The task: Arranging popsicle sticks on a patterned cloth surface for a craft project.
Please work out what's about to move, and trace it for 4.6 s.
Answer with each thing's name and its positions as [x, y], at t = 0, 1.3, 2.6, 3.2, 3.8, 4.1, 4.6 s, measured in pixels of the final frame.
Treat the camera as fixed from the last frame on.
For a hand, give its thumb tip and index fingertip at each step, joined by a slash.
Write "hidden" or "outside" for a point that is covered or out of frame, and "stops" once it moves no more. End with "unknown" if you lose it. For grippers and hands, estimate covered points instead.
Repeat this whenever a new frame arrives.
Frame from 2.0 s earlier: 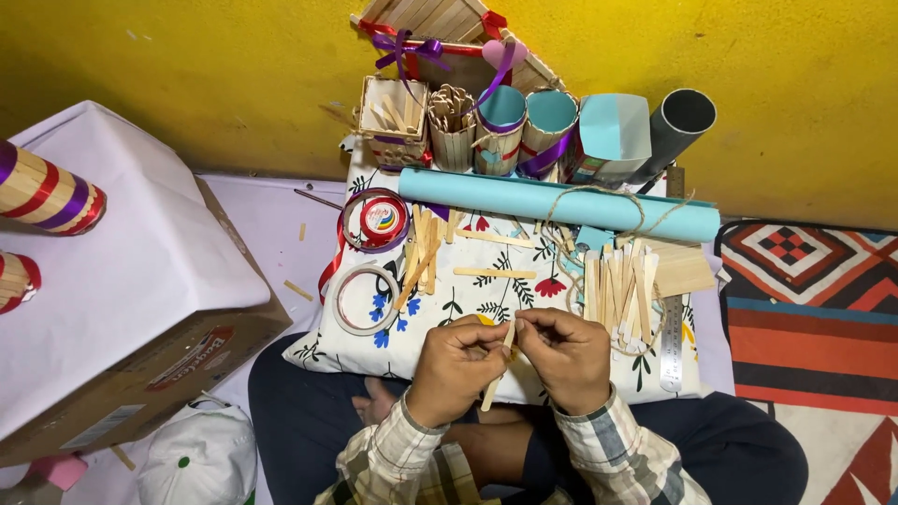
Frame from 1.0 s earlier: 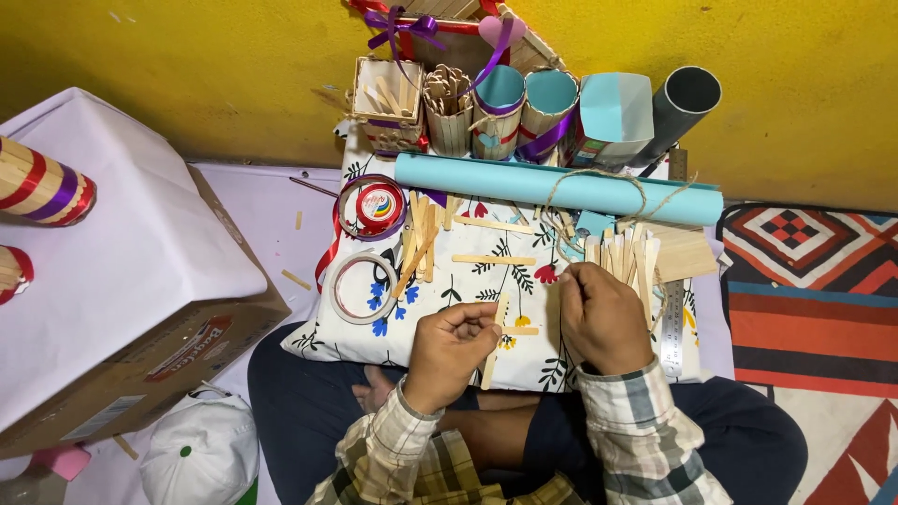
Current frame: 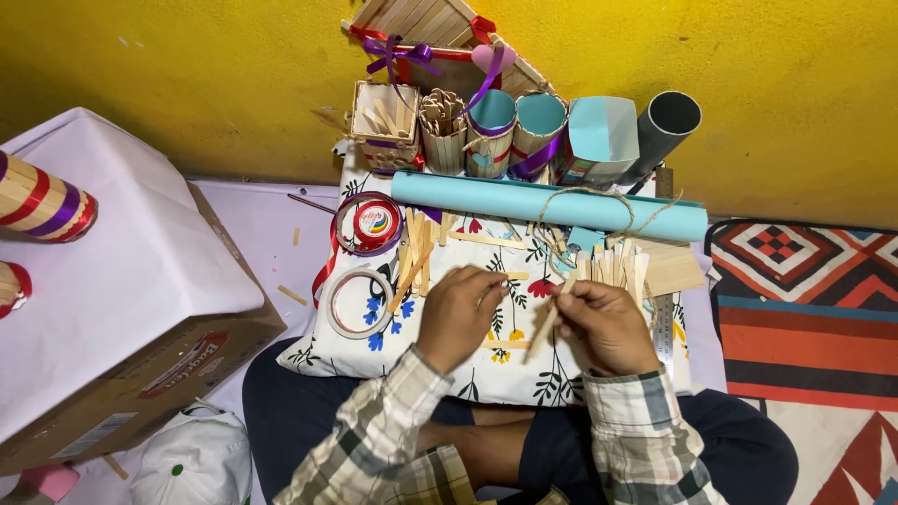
pale taped popsicle stick: [549, 317] [528, 347] [520, 331] stops
wooden popsicle stick: [494, 276] [496, 326] [503, 333] [504, 333] hidden hidden hidden
left hand: [503, 289]/[506, 278] [497, 340]/[510, 323] [502, 348]/[516, 320] [502, 349]/[517, 324] [504, 328]/[512, 326] stops
right hand: [561, 297]/[557, 298] [527, 358]/[527, 346] [527, 340]/[522, 330] [526, 340]/[521, 330] [520, 338]/[515, 331] stops

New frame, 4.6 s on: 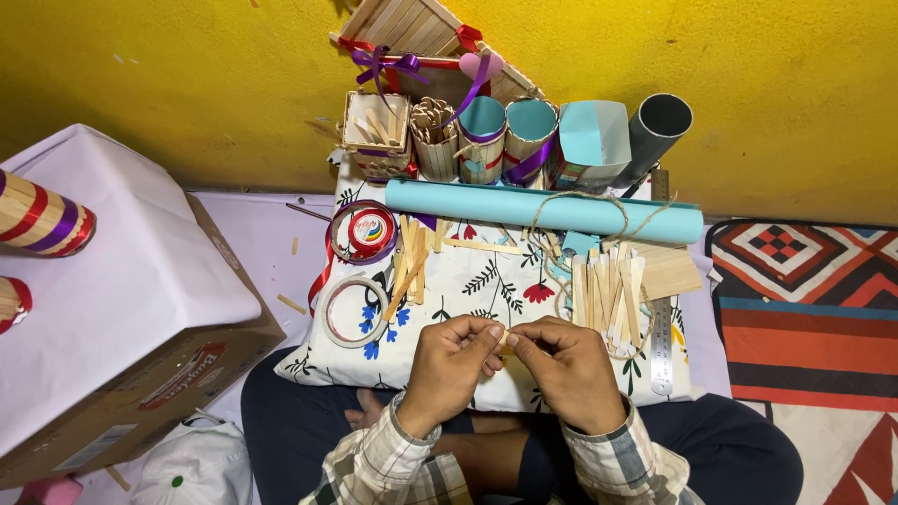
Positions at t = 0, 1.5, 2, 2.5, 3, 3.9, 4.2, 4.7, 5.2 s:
pale taped popsicle stick: [511, 339] [501, 334] [495, 327] [495, 327] [465, 316] [455, 330] [468, 325] [473, 321] [475, 321]
wooden popsicle stick: hidden [488, 352] [488, 352] [488, 352] [483, 353] [502, 329] stops
left hand: [499, 333]/[505, 336] [475, 336]/[475, 347] [473, 335]/[476, 341] [472, 334]/[477, 337] [454, 327]/[460, 310] [454, 343]/[466, 325] [471, 326]/[477, 332] [469, 327]/[480, 322] [471, 329]/[482, 318]
right hand: [512, 343]/[507, 340] [514, 351]/[506, 322] [520, 331]/[516, 329] [534, 311]/[525, 319] [502, 360]/[498, 349] [506, 326]/[487, 314] [498, 330]/[484, 316] stops

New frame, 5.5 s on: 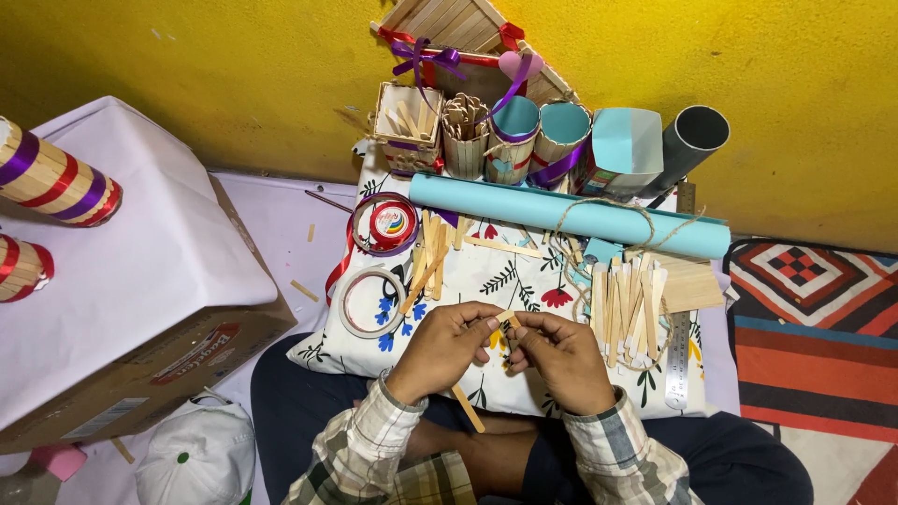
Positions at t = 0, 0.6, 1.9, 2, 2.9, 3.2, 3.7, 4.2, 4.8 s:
pale taped popsicle stick: [494, 321] [503, 330] [494, 297] [490, 296] [511, 315] [519, 315] [554, 324] [560, 324] [563, 330]
wooden popsicle stick: [460, 396] [458, 398] [454, 343] [449, 343] [457, 349] [482, 324] [521, 285] [529, 287] [510, 284]
wooden popsicle stick: [518, 332] hidden [540, 339] [535, 339] [545, 367] [519, 377] [511, 367] [509, 363] [519, 370]
left hand: [492, 328]/[503, 321] [494, 336]/[505, 330] [456, 302]/[447, 291] [453, 299]/[445, 290] [469, 304]/[467, 293] [489, 289]/[493, 275] [527, 295]/[538, 273] [527, 294]/[539, 280] [505, 279]/[513, 263]
right hand: [520, 332]/[510, 321] [517, 324]/[511, 332] [548, 312]/[551, 291] [568, 306]/[566, 289] [549, 313]/[549, 309] [550, 343]/[548, 315] [558, 366]/[554, 356] [554, 369]/[553, 348] [627, 320]/[625, 310]

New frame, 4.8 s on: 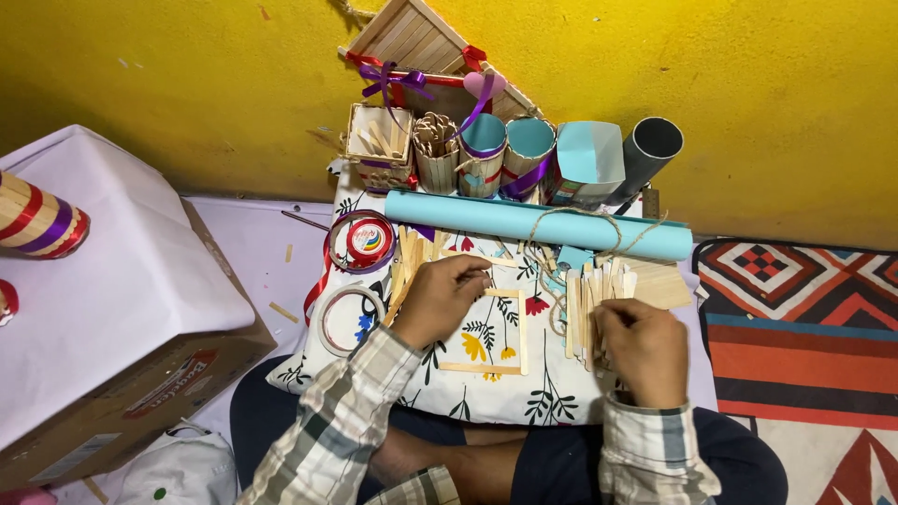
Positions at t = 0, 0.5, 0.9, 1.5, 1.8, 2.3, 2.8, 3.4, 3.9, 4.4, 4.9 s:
popsicle stick with white tape tips: hidden hidden [617, 313] [528, 335] [510, 344] [489, 329] [502, 349] [521, 352] [509, 376] [515, 369] [513, 367]
popsicle stick with white tape tips: hidden hidden hidden [533, 341] [552, 316] [587, 305] [597, 317] stops
left hand: [483, 285]/[491, 270] [477, 318]/[477, 307] [458, 322]/[465, 306] [518, 340]/[518, 312] [510, 342]/[516, 331] [486, 323]/[491, 307] [495, 336]/[518, 333] [513, 354]/[527, 350] [519, 362]/[531, 360] [522, 363]/[532, 340] [519, 361]/[531, 339]
right hand: [602, 320]/[600, 311] [611, 316]/[608, 314] [612, 312]/[608, 306] [534, 345]/[526, 329] [567, 325]/[564, 309] [616, 322]/[605, 309] [533, 347]/[535, 331] [534, 348]/[538, 337] stops

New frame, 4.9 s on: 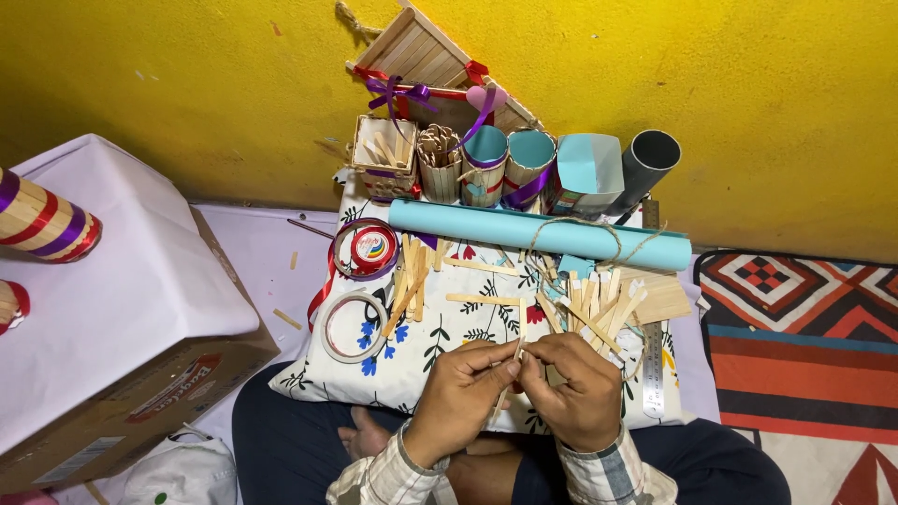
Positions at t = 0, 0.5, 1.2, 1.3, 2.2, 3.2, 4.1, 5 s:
popsicle stick with white tape tips: [511, 375] [513, 375] [508, 376] [512, 378] [522, 372] [500, 345] [510, 390] [514, 363]
left hand: [517, 369]/[528, 347] [518, 373]/[529, 351] [513, 369]/[509, 340] [515, 370]/[516, 350] [520, 379]/[526, 362] [489, 360]/[487, 331] [513, 392]/[505, 400] [507, 383]/[528, 341]
right hand: [528, 361]/[529, 348] [532, 359]/[531, 353] [598, 324]/[603, 349] [584, 335]/[588, 324] [536, 356]/[527, 361] [546, 374]/[547, 353] [530, 361]/[525, 350] [529, 354]/[529, 335]

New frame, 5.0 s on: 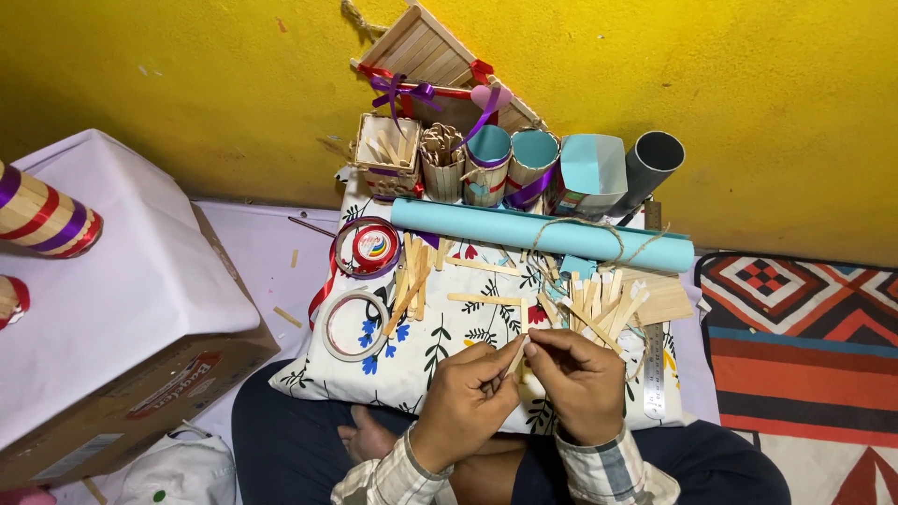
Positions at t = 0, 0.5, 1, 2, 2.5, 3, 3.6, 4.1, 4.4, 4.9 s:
popsicle stick with white tape tips: [515, 362] [514, 363] [507, 363] [498, 367] [501, 364] [493, 380] [446, 357] [495, 386] [526, 379] [547, 344]
left hand: [508, 382]/[529, 340] [511, 385]/[531, 343] [504, 384]/[519, 343] [498, 380]/[514, 345] [494, 376]/[514, 347] [497, 380]/[493, 326] [451, 353]/[442, 342] [495, 377]/[492, 376] [520, 376]/[509, 373] [456, 306]/[455, 299]
right hand: [530, 353]/[530, 335] [527, 356]/[526, 339] [520, 358]/[526, 337] [511, 358]/[514, 345] [511, 342]/[512, 356] [544, 333]/[539, 340] [567, 349]/[577, 354] [503, 367]/[496, 367] [536, 368]/[532, 369] [555, 343]/[553, 322]

